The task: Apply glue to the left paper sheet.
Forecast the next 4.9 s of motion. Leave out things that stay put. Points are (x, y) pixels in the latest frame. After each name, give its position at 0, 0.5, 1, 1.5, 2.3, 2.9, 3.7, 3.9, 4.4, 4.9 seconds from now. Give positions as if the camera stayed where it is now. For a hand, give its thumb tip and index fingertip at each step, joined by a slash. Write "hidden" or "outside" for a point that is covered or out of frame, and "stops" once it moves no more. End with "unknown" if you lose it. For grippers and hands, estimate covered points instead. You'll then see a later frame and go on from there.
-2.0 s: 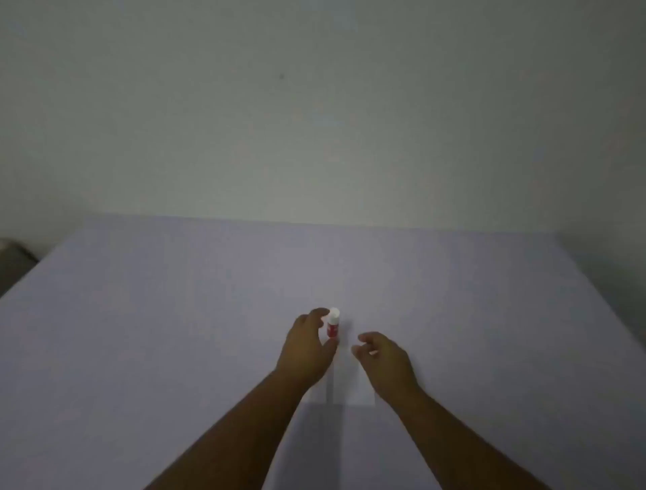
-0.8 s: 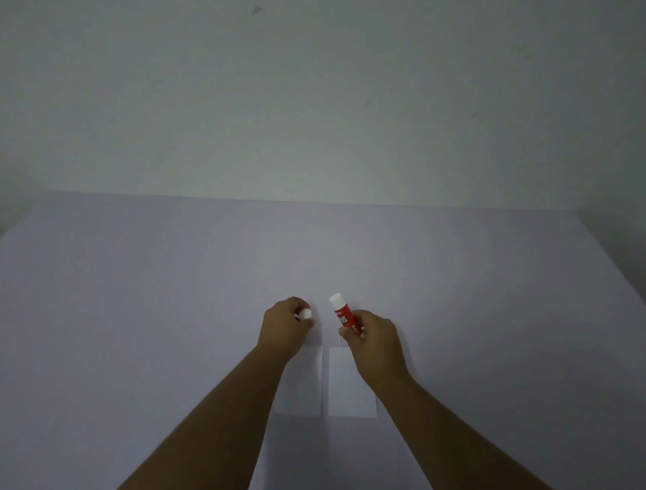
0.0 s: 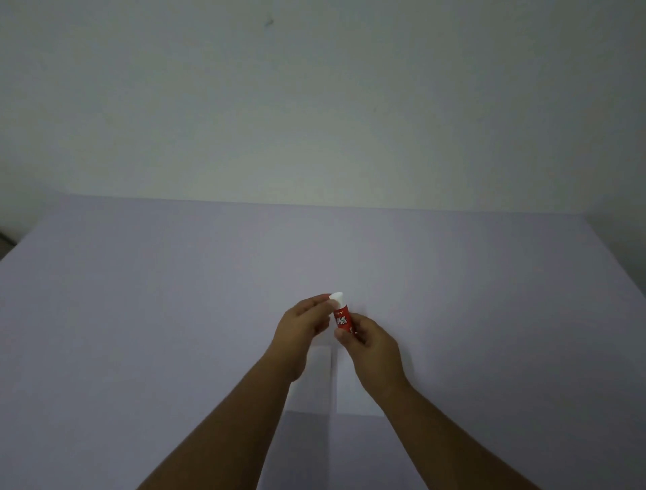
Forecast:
red and white glue stick: (343, 317) (340, 336) (338, 345) (341, 348) (339, 346) (354, 330) (310, 363) (312, 355) (312, 372) (320, 386)
left hand: (334, 303)/(334, 296) (335, 312)/(338, 309) (336, 323)/(338, 317) (338, 327)/(341, 322) (335, 322)/(339, 319) (322, 346)/(310, 318) (301, 405)/(294, 346) stops
right hand: (336, 327)/(338, 315) (360, 349)/(349, 338) (357, 352)/(335, 360) (362, 353)/(330, 382) (357, 358)/(336, 364) (361, 341)/(360, 340) (308, 362)/(309, 358) (312, 353)/(314, 349) (310, 371)/(314, 369) (319, 384)/(321, 383)

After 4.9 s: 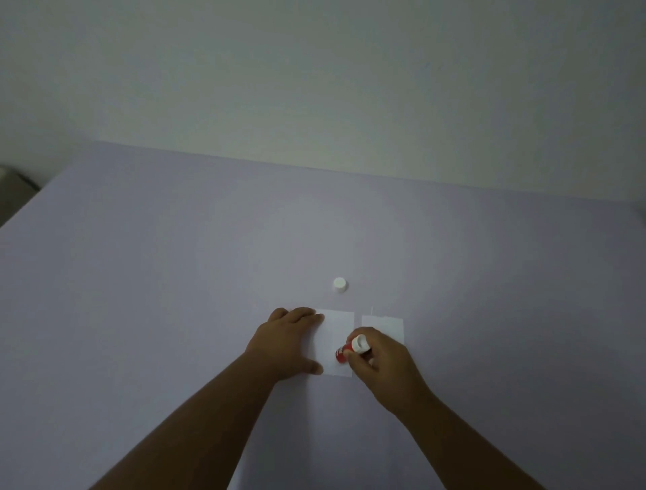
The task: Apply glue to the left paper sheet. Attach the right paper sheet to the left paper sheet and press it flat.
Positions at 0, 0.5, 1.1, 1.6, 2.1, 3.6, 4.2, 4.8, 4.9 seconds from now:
red and white glue stick: (349, 350) (338, 331) (358, 327) (383, 297) (365, 285) stops
white paper sheet printed on one side: (328, 343) (328, 343) (328, 343) (328, 343) (328, 343) (352, 331) (374, 329) (386, 344) (385, 347)
left hand: (323, 366)/(319, 310) (324, 367)/(318, 310) (325, 367)/(319, 311) (323, 365)/(320, 309) (323, 366)/(320, 309) (331, 329)/(334, 335) (370, 337)/(379, 330) (363, 334)/(365, 344) (364, 336)/(363, 348)
right hand: (346, 348)/(348, 348) (334, 331)/(338, 328) (352, 327)/(359, 325) (384, 302)/(381, 295) (359, 289)/(366, 283) (379, 330)/(373, 339) (390, 331)/(389, 338) (411, 341)/(409, 347) (409, 343)/(406, 356)

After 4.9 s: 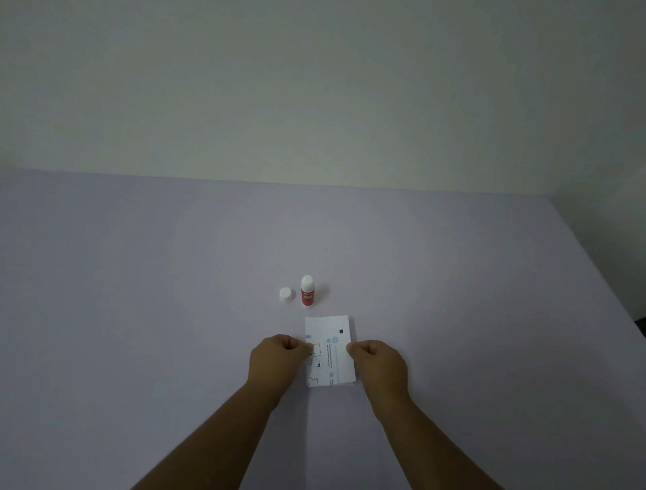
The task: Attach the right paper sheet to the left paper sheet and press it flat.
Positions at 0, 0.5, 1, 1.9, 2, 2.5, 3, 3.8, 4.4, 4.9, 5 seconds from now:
left hand: (308, 342)/(307, 354) (313, 341)/(309, 355) (313, 343)/(308, 354) (326, 364)/(317, 325) (325, 365)/(317, 326) (328, 366)/(319, 326) (328, 366)/(319, 326) (327, 366)/(319, 326) (328, 366)/(321, 324) (312, 323)/(303, 306) (313, 303)/(293, 281)
right hand: (351, 343)/(348, 357) (353, 345)/(355, 358) (354, 349)/(356, 360) (331, 356)/(334, 340) (329, 376)/(333, 350) (329, 365)/(335, 328) (328, 359)/(333, 320) (328, 360)/(329, 320) (331, 359)/(330, 326) (335, 340)/(334, 319) (336, 328)/(334, 310)

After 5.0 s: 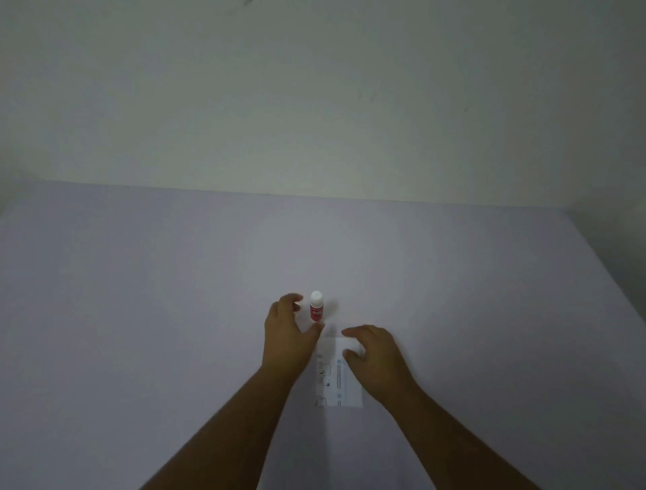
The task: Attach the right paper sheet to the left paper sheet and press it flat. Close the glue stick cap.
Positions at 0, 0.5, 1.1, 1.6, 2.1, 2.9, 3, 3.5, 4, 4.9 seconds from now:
red and white glue stick: (317, 308) (325, 306) (327, 318) (326, 322) (331, 324) (335, 325) (339, 324) (333, 330) (346, 321) (338, 337)
small white cap: (293, 309) (293, 309) (293, 309) (293, 309) (293, 309) (293, 309) (293, 309) (293, 309) (293, 309) (315, 308)
left hand: (322, 320)/(302, 297) (325, 300)/(326, 298) (325, 309)/(325, 312) (324, 312)/(321, 318) (330, 312)/(326, 315) (334, 312)/(329, 317) (335, 311)/(331, 316) (338, 317)/(321, 325) (300, 318)/(291, 291) (308, 304)/(313, 299)
right hand: (345, 346)/(343, 327) (347, 309)/(338, 322) (353, 330)/(339, 336) (335, 350)/(334, 345) (352, 337)/(333, 342) (353, 344)/(343, 343) (342, 350)/(343, 347) (329, 352)/(341, 340) (342, 340)/(344, 329) (338, 354)/(337, 342)

